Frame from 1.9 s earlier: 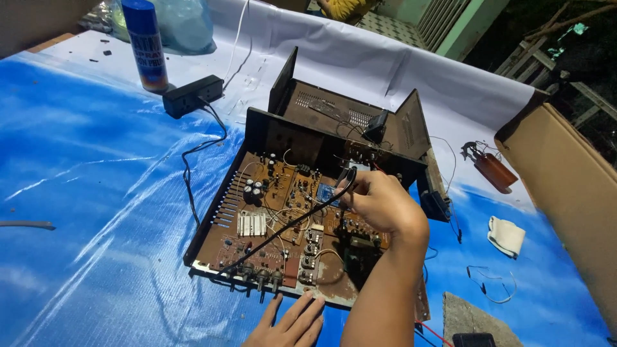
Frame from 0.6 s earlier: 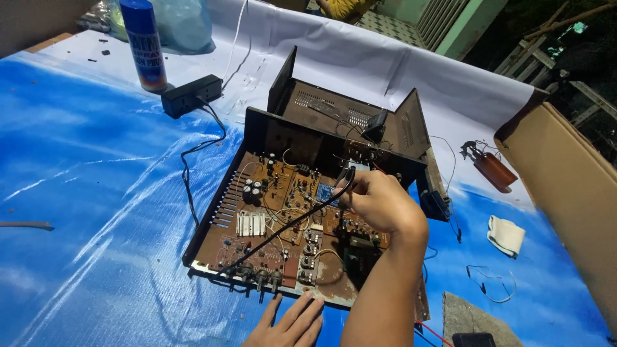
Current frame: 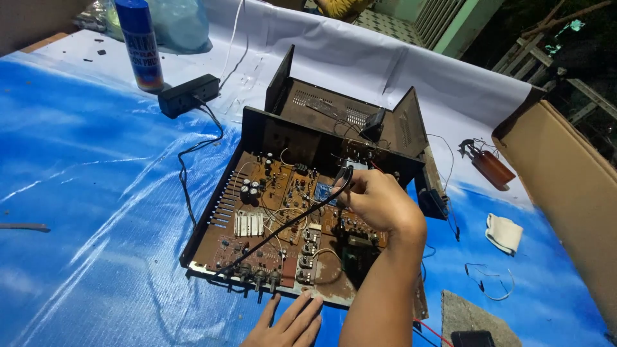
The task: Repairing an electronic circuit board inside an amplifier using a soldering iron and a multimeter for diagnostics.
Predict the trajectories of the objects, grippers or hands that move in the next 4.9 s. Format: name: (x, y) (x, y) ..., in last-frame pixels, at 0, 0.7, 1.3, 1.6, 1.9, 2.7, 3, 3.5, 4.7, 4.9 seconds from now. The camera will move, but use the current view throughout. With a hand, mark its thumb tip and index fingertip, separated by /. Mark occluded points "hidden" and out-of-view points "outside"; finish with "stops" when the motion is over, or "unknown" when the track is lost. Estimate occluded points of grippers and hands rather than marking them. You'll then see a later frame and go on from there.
grey soldering iron with black cord: (343, 184) (344, 182) (348, 184) (351, 187) (346, 195) (325, 207) (336, 204) stops
left hand: (321, 344)/(323, 315) (321, 343)/(324, 315) outside/(323, 316) stops
right hand: (336, 193)/(334, 200) (338, 191)/(334, 196) (337, 190)/(341, 201) (348, 197)/(342, 202) (335, 202)/(343, 217) (318, 218)/(314, 219) (332, 215)/(325, 213) (327, 216)/(321, 223) (323, 218)/(320, 219) (322, 219)/(319, 220)

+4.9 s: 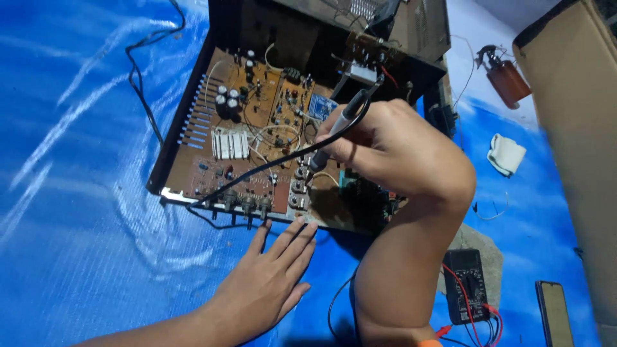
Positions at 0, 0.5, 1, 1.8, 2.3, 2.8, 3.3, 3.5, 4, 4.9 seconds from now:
right hand: (324, 143)/(319, 145) (323, 143)/(320, 154) (326, 142)/(328, 163) (326, 143)/(342, 168) (324, 142)/(324, 151) (326, 142)/(353, 171) (324, 142)/(327, 158) (326, 144)/(343, 174) (325, 142)/(339, 167) (322, 142)/(342, 168)

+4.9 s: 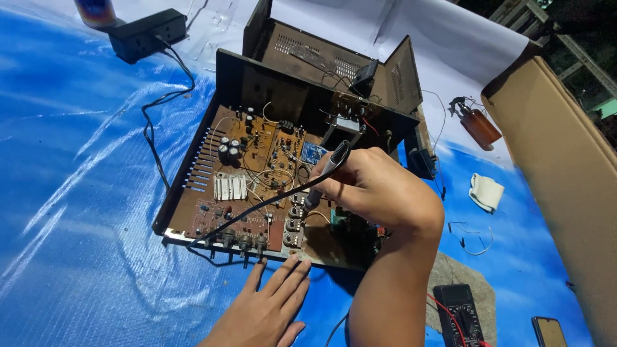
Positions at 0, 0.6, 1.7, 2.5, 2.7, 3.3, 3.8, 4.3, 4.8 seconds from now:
grey soldering iron with black cord: (327, 172) (327, 172) (351, 175) (356, 176) (357, 176) (360, 185) (365, 188) stops
right hand: (311, 184)/(330, 207) (315, 182)/(314, 194) (339, 181)/(359, 206) (345, 181)/(366, 210) (348, 181)/(365, 205) (346, 190)/(370, 217) (361, 197)/(362, 204) (364, 204)/(358, 206) (360, 199)/(359, 202)

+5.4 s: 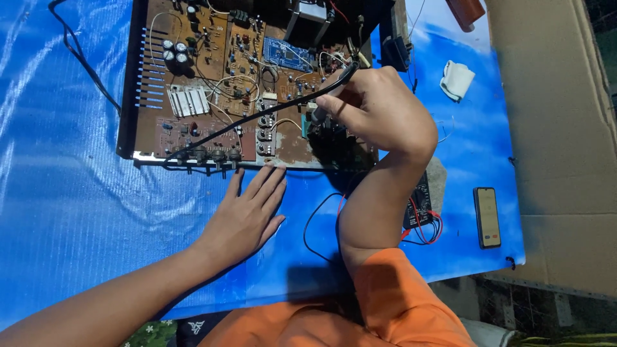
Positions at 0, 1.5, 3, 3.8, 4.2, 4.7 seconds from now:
grey soldering iron with black cord: (333, 93) (330, 89) (328, 87) (317, 108) (304, 114) (264, 127)
right hand: (327, 101)/(328, 107) (318, 95)/(340, 111) (315, 98)/(333, 112) (309, 109)/(301, 110) (315, 118)/(320, 128) (282, 124)/(281, 137)

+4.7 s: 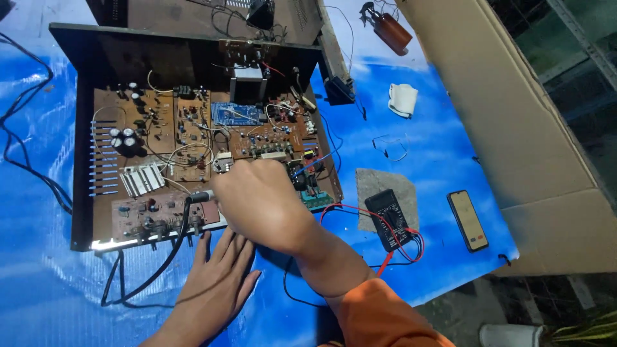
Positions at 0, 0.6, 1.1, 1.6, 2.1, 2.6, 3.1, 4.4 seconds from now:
grey soldering iron with black cord: (212, 196) (216, 188) (210, 186) (212, 186) (229, 196) (221, 201) (211, 201) (208, 207)
blue wire: (338, 145) (338, 145) (338, 145) (338, 145) (338, 145) (338, 140) (351, 142) (333, 131)
left hand: (261, 274)/(253, 236) (254, 262)/(252, 235) (206, 239)/(195, 218) (200, 176)/(189, 170) (221, 166)/(204, 182) (213, 175)/(202, 194) (212, 178)/(201, 199) (209, 182)/(198, 203)
right hand: (230, 189)/(232, 200) (237, 187)/(237, 197) (241, 188)/(234, 199) (219, 195)/(230, 187) (323, 114)/(324, 108) (324, 123)/(324, 121) (346, 108)/(346, 108) (303, 47)/(299, 50)

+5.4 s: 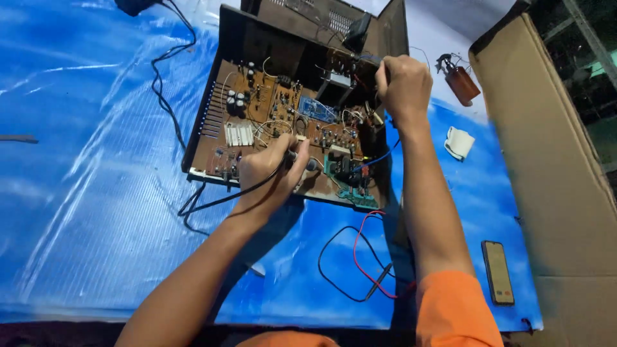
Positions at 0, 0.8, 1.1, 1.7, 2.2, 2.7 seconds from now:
blue wire: (397, 140) (396, 140) (399, 138) (397, 138) (394, 137) (393, 105)
right hand: (384, 65)/(391, 81) (378, 71)/(379, 78) (374, 71)/(379, 66) (383, 78)/(383, 70) (379, 81)/(385, 69) (307, 171)/(308, 164)

